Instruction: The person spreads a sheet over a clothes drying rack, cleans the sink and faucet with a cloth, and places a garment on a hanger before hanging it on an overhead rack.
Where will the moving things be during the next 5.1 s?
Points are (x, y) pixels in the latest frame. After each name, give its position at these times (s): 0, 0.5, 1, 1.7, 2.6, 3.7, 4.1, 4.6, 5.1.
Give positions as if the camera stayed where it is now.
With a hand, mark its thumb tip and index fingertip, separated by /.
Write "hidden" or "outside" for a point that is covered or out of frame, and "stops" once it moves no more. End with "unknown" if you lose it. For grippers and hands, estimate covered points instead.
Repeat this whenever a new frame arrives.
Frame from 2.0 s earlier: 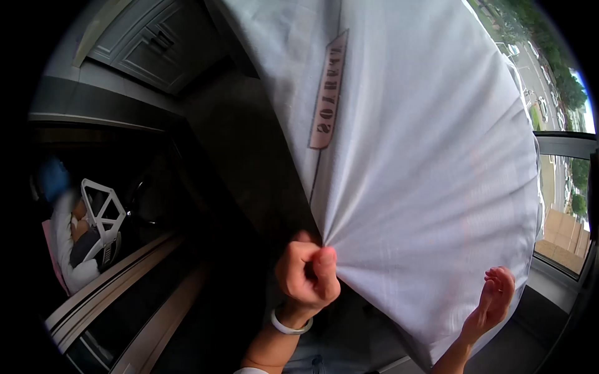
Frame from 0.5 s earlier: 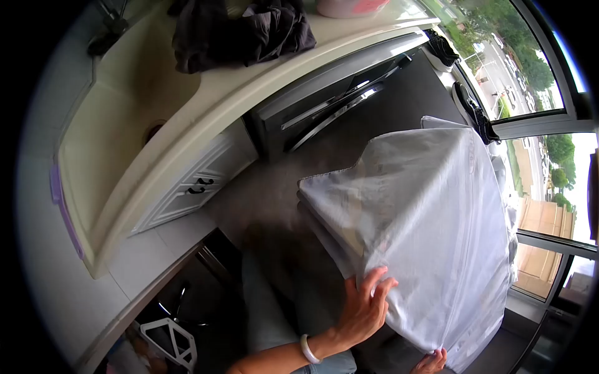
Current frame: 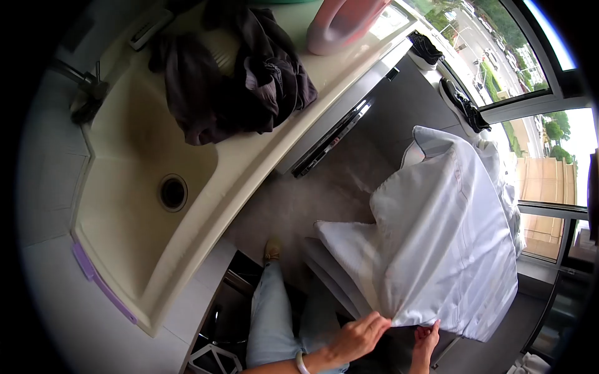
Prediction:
pale lavender striped bed sheet: (440, 238) (439, 255) (476, 256) (492, 235) (518, 265) (484, 293) (493, 299) (483, 287) (479, 282)
left hand: (387, 326)/(384, 323) outside (429, 249)/(412, 227) unknown
right hand: (438, 320)/(428, 322) (458, 348)/(449, 341) (529, 362)/(525, 348) outside/(520, 357) (500, 367)/(502, 343) (423, 316)/(412, 315) (460, 337)/(449, 341) (449, 330)/(436, 331) (449, 324)/(438, 324)

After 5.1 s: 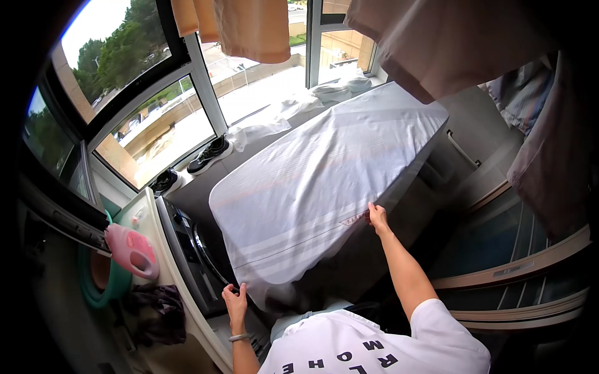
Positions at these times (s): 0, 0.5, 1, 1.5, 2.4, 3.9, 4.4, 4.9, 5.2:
pale lavender striped bed sheet: (318, 182) (321, 178) (324, 175) (338, 178) (382, 157) hidden (394, 119) (394, 125) (388, 130)
left hand: (243, 285)/(231, 286) (243, 262)/(240, 264) (282, 269)/(279, 265) (289, 270)/(282, 265) (380, 206)/(379, 196) unknown
right hand: (369, 201)/(368, 211) (359, 201)/(360, 210) (369, 193)/(371, 200) (406, 207)/(403, 211) (412, 159)/(411, 164) unknown

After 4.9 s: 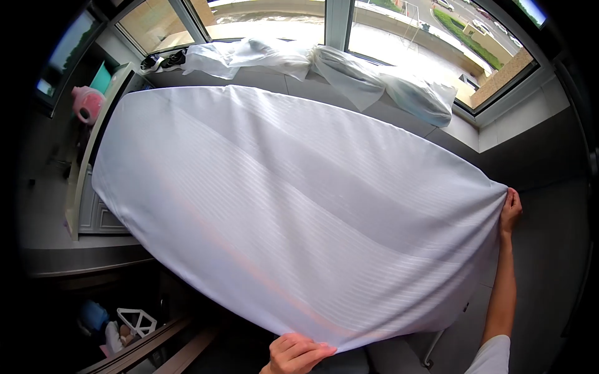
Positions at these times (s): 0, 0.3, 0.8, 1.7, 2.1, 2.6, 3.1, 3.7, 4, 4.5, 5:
pale lavender striped bed sheet: (290, 210) (284, 203) (281, 207) (335, 216) (301, 212) (270, 213) (228, 208) (200, 177) (210, 159) (142, 172) (98, 174)
left hand: (327, 353)/(329, 351) (320, 322)/(307, 316) (236, 321)/(240, 334) (169, 308)/(177, 314) (185, 290)/(188, 285) (161, 276)/(170, 271) (108, 218)/(112, 224) (108, 238)/(111, 234) (83, 197)/(80, 199) (81, 180)/(82, 182) (82, 184)/(83, 180)
right hand: (511, 189)/(509, 188) (491, 175)/(484, 176) (493, 181)/(487, 180) (509, 203)/(503, 207) (495, 215)/(498, 211) (487, 223)/(477, 226) (227, 313)/(224, 279) (225, 285)/(219, 257) (244, 290)/(231, 263) (199, 265)/(219, 246) (93, 129)/(99, 131)

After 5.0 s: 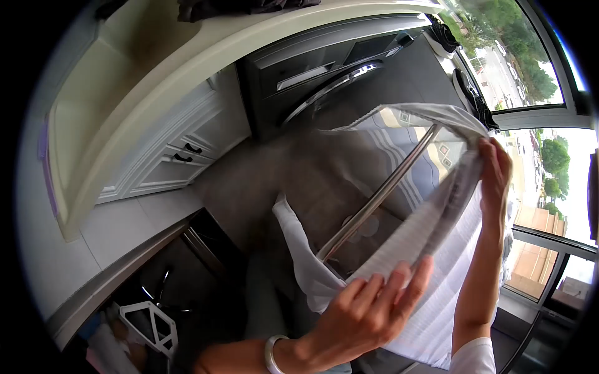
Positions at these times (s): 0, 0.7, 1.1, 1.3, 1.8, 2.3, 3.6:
pale lavender striped bed sheet: (431, 262) (430, 220) (425, 249) (438, 263) (432, 286) (434, 294) (446, 284)
left hand: (405, 284)/(412, 268) (291, 183)/(277, 149) (356, 221)/(343, 200) (361, 175)/(345, 155) (374, 120)/(353, 105) (432, 263)/(442, 245) (438, 135)/(426, 111)
right hand: (485, 137)/(472, 144) (505, 177)/(494, 170) (443, 349)/(440, 359) (435, 348)/(430, 347) (435, 357)/(425, 361) (403, 372)/(395, 370) (441, 365)/(424, 368)

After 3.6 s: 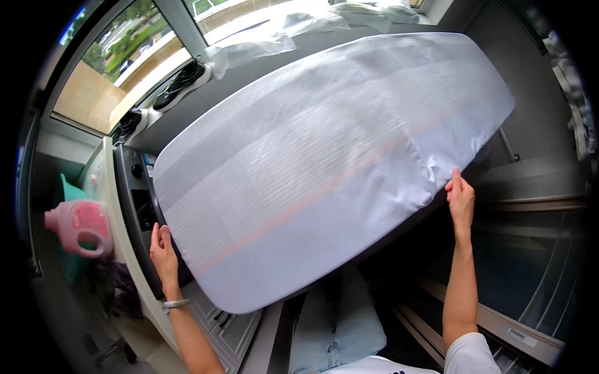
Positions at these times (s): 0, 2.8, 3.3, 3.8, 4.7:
pale lavender striped bed sheet: (323, 164) hidden hidden (475, 93) (446, 88)

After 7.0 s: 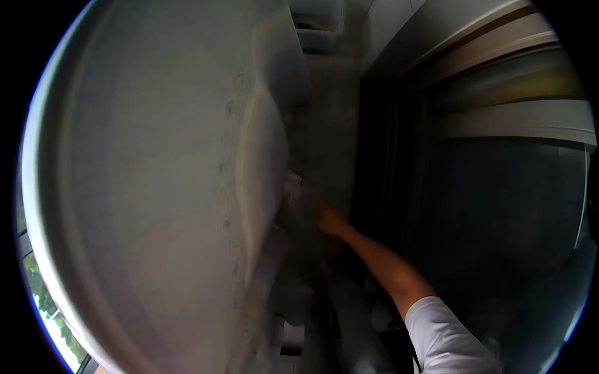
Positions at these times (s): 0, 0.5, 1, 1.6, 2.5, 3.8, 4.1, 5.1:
pale lavender striped bed sheet: (159, 187) (159, 187) (159, 187) (159, 187) (159, 187) outside outside outside
small white cloth with black lettering: (294, 183) hidden hidden outside outside outside outside outside

